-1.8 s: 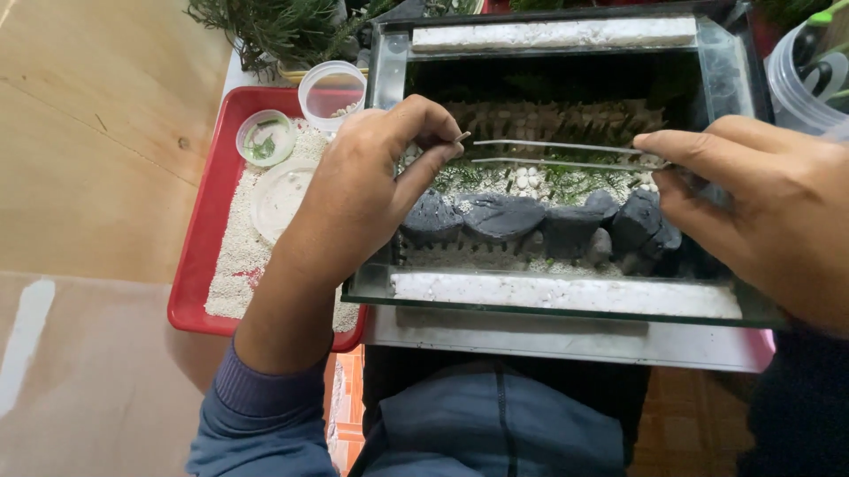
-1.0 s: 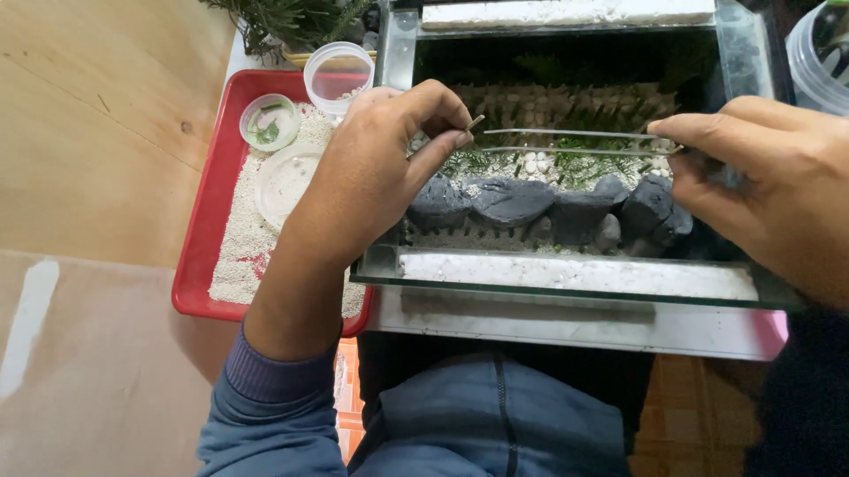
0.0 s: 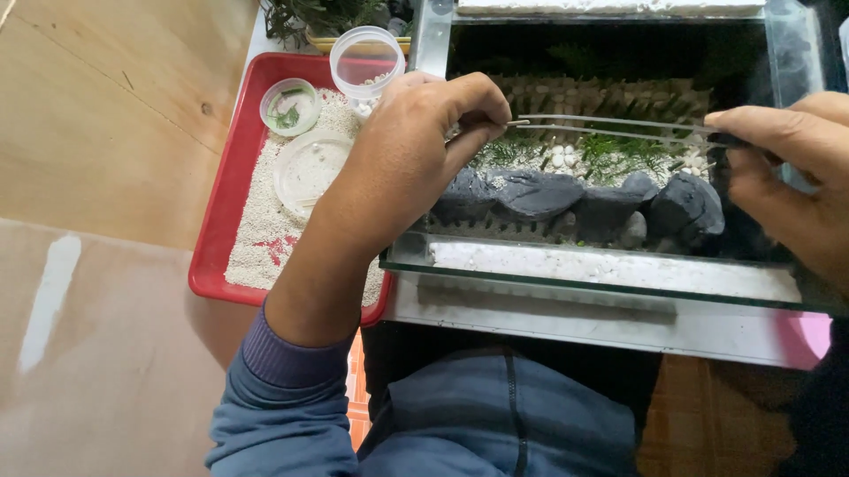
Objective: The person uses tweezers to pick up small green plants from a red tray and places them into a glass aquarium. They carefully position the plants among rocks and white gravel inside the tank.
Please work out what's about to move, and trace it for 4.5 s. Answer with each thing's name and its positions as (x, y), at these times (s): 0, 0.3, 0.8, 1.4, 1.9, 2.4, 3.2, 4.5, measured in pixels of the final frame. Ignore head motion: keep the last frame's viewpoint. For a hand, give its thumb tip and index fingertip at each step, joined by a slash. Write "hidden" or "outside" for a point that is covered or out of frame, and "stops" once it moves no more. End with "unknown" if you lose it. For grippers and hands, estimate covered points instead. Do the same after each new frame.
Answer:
long metal tweezers: (631, 129) (634, 131) (645, 124) (635, 134) (632, 134) (617, 149) (582, 179) hidden
left hand: (494, 129)/(499, 131) (497, 129)/(499, 131) (507, 142)/(509, 59) (503, 137)/(496, 131) (495, 145)/(506, 107) (448, 99)/(475, 37) (457, 102)/(478, 61) (463, 104)/(481, 71)
right hand: (743, 158)/(714, 117) (745, 157)/(717, 118) (757, 127)/(727, 135) (733, 156)/(715, 152) (744, 161)/(722, 128) (746, 155)/(715, 129) (659, 168)/(683, 201) unknown

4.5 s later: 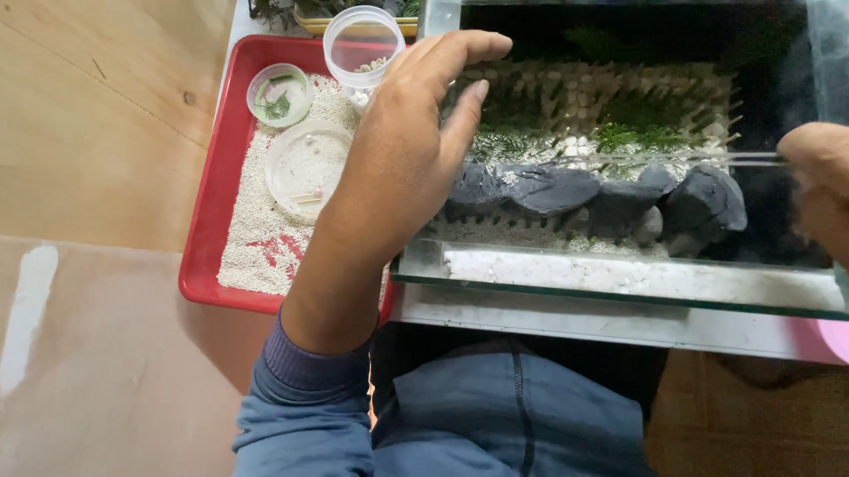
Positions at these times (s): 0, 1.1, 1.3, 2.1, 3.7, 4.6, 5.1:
long metal tweezers: hidden hidden (639, 172) (668, 132) (633, 198) (549, 200) (547, 195)
small wooden stick: hidden hidden (519, 186) (541, 139) (528, 214) hidden hidden
left hand: (483, 88)/(505, 50) (488, 86)/(514, 49) (486, 84)/(511, 46) (500, 95)/(524, 69) (533, 92)/(536, 44) (530, 90)/(539, 54) (531, 87)/(539, 52)

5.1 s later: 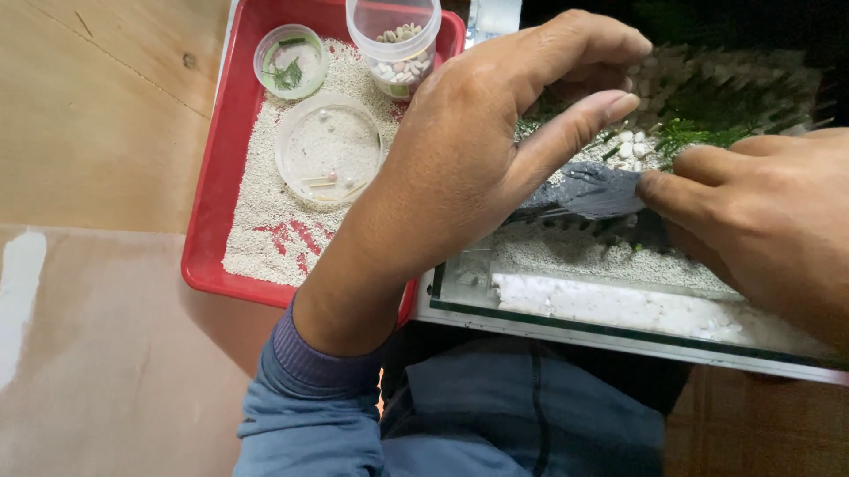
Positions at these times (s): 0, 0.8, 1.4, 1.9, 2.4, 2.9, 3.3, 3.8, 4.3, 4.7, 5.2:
right hand: (669, 217)/(653, 183) (663, 218)/(653, 188) (661, 221)/(654, 188) (661, 216)/(650, 185) (662, 217)/(649, 191) (669, 221)/(660, 191) (663, 217)/(656, 190) (662, 214)/(657, 189) (664, 215)/(653, 189) (659, 217)/(659, 195) (667, 214)/(662, 199)

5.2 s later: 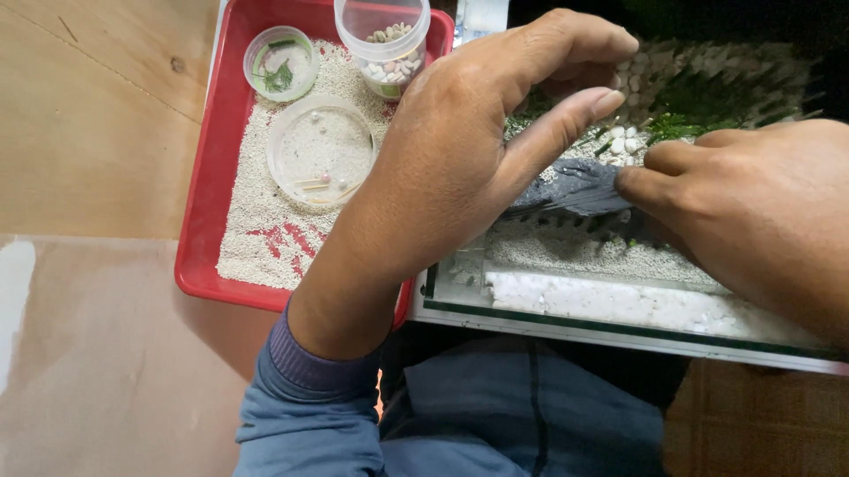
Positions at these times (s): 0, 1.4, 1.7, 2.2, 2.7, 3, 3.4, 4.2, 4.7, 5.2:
right hand: (656, 208)/(651, 193) (645, 208)/(660, 201) (648, 208)/(660, 197) (647, 209)/(661, 199) (637, 212)/(658, 198) (631, 212)/(658, 199) (636, 216)/(667, 203) (645, 208)/(681, 199) (643, 202)/(661, 192) (645, 202)/(674, 198)

